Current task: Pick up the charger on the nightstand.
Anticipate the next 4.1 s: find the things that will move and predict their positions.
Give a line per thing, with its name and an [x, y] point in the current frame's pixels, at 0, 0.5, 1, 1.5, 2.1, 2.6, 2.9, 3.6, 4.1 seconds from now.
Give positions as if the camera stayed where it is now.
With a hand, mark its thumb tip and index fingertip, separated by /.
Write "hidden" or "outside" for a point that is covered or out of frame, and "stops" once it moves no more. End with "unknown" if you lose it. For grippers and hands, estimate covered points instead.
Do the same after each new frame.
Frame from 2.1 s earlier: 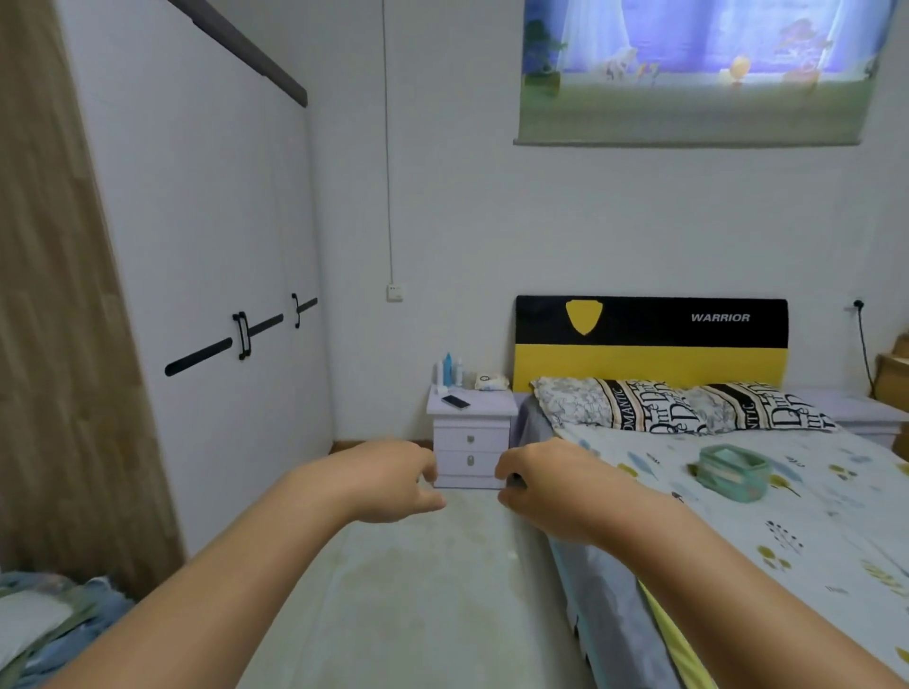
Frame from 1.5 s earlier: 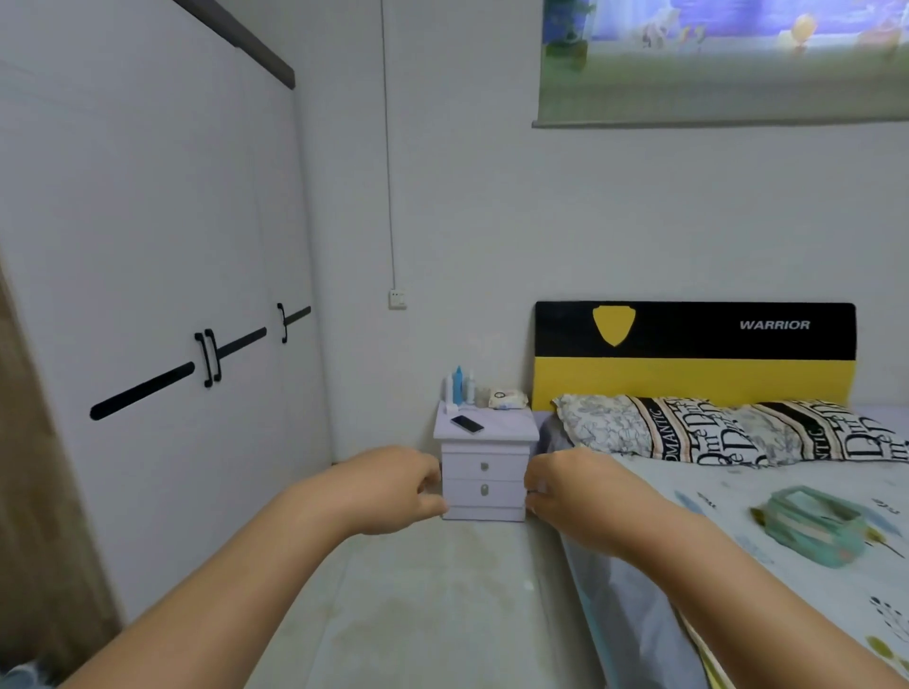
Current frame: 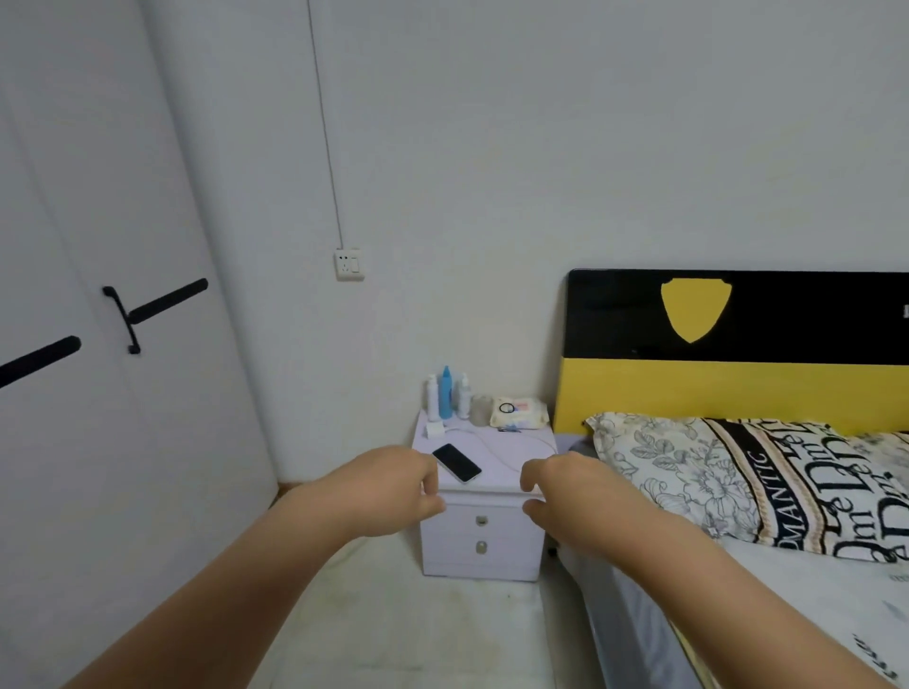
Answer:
white charger plug: [435, 429] [435, 429] [435, 429] [435, 429] [435, 429] [435, 429] [431, 431] [438, 385] [421, 330]
white charging cable: [500, 449] [500, 449] [500, 449] [500, 449] [500, 449] [500, 449] [500, 449] [484, 375] [441, 326]
left hand: [444, 497]/[431, 494] [419, 389]/[411, 394] [425, 355]/[416, 358] [429, 365]/[424, 369] [419, 390]/[417, 393] [420, 420]/[419, 422] [417, 429]/[416, 431] [411, 396]/[407, 399] [395, 344]/[391, 349]
right hand: [527, 490]/[525, 481] [475, 390]/[479, 395] [467, 349]/[469, 353] [460, 359]/[459, 363] [450, 389]/[449, 394] [438, 423]/[440, 412] [439, 435]/[438, 424] [434, 386]/[440, 378] [416, 329]/[423, 327]

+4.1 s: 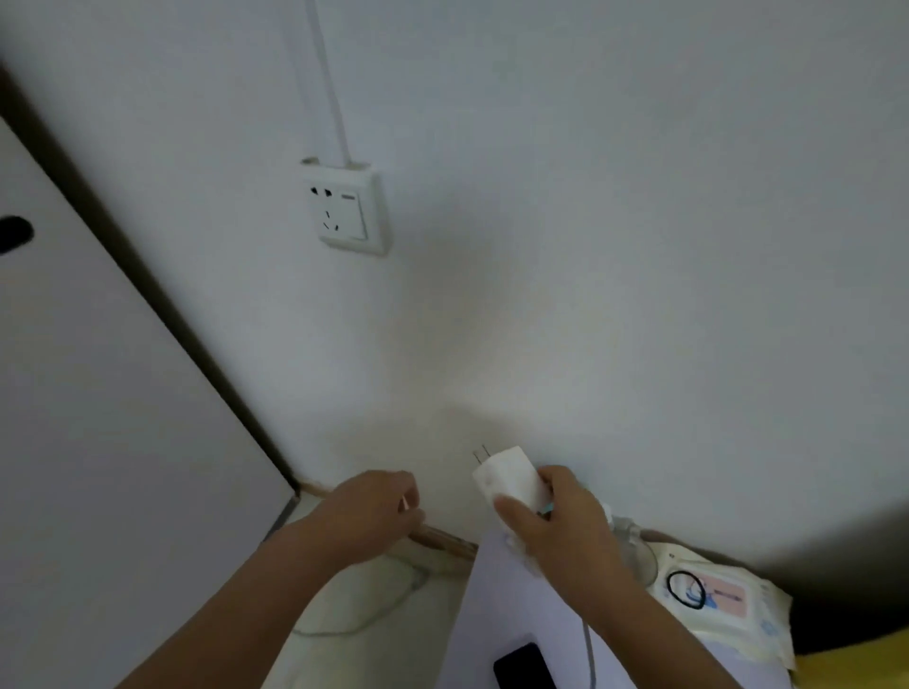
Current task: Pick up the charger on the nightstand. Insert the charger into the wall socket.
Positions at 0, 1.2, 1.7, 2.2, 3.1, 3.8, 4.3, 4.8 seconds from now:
white charger plug: [511, 480] [289, 270] [318, 229] [315, 208] [316, 213] [315, 205] [313, 213] [313, 213]
white charging cable: [588, 646] [146, 346] [172, 306] [182, 294] [216, 269] [211, 260] [197, 329] [266, 429]
left hand: [428, 500]/[419, 495] [228, 325]/[229, 333] [292, 253]/[294, 244] [296, 224]/[303, 230] [286, 210]/[315, 217] [293, 207]/[284, 227] [256, 310]/[264, 328] [252, 488]/[247, 497]
right hand: [495, 491]/[518, 475] [254, 258]/[266, 288] [294, 218]/[278, 258] [292, 198]/[258, 227] [291, 193]/[274, 225] [301, 181]/[264, 209] [287, 275]/[279, 298] [312, 494]/[301, 500]

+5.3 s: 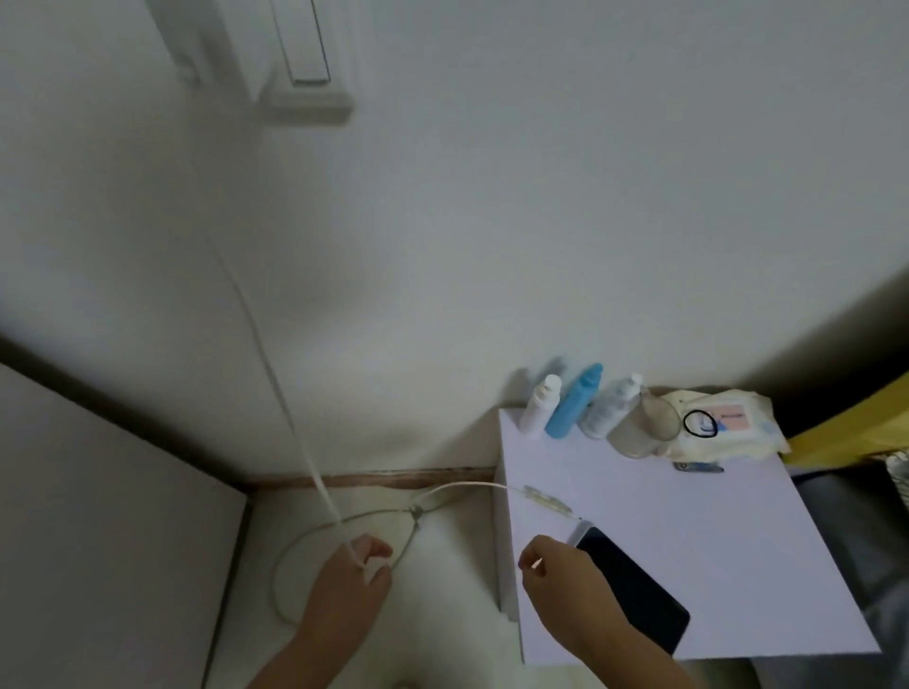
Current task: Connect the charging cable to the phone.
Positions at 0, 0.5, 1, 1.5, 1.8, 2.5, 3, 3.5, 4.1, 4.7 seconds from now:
white charging cable: [355, 554] [462, 522] [494, 458] [506, 463] [508, 483] [535, 508] [559, 534] [555, 567] [554, 564] [540, 549]
black smartphone: [635, 590] [635, 590] [635, 590] [635, 590] [622, 573] [641, 559] [669, 541] [668, 539] [669, 521] [657, 520]
left hand: [385, 564]/[393, 557] [456, 542]/[462, 527] [457, 520]/[431, 525] [549, 500]/[555, 505] [546, 520]/[546, 523] [555, 520]/[560, 533] [576, 545]/[564, 532] [574, 537]/[567, 535] [567, 531]/[563, 533] [557, 521]/[553, 526]
right hand: [531, 561]/[517, 564] [570, 508]/[564, 496] [558, 490]/[554, 492] [577, 514]/[580, 494] [606, 594]/[632, 548] [624, 549]/[621, 539] [646, 531]/[648, 523] [644, 526]/[647, 519] [647, 514]/[639, 499] [642, 517]/[632, 505]

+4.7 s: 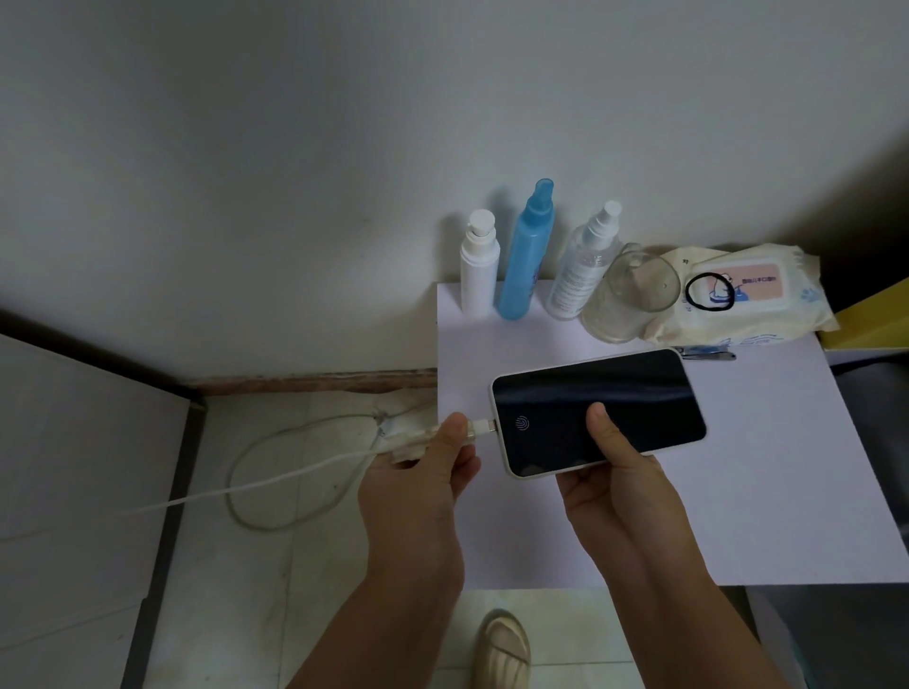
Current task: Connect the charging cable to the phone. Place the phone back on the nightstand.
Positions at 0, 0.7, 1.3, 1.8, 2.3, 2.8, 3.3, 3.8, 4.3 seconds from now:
white charging cable: [334, 460] [331, 449] [342, 466] [505, 572] stops
black smartphone: [598, 412] [568, 402] [588, 378] [599, 405] [616, 409] [604, 398] [598, 387] [597, 384] [589, 388]
left hand: [458, 417]/[455, 425] [460, 405]/[463, 414] [462, 415]/[467, 422] [459, 398]/[473, 421] [507, 416]/[541, 421] [509, 424]/[548, 413] [511, 432]/[555, 415] [512, 430]/[556, 411] [498, 435]/[543, 412]
right hand: [589, 410]/[581, 394] [573, 395]/[579, 387] [569, 387]/[570, 374] [562, 415]/[557, 399] [587, 412]/[556, 403] [596, 443]/[596, 427] [596, 437]/[593, 423] [599, 436]/[595, 426] [592, 441]/[587, 422]

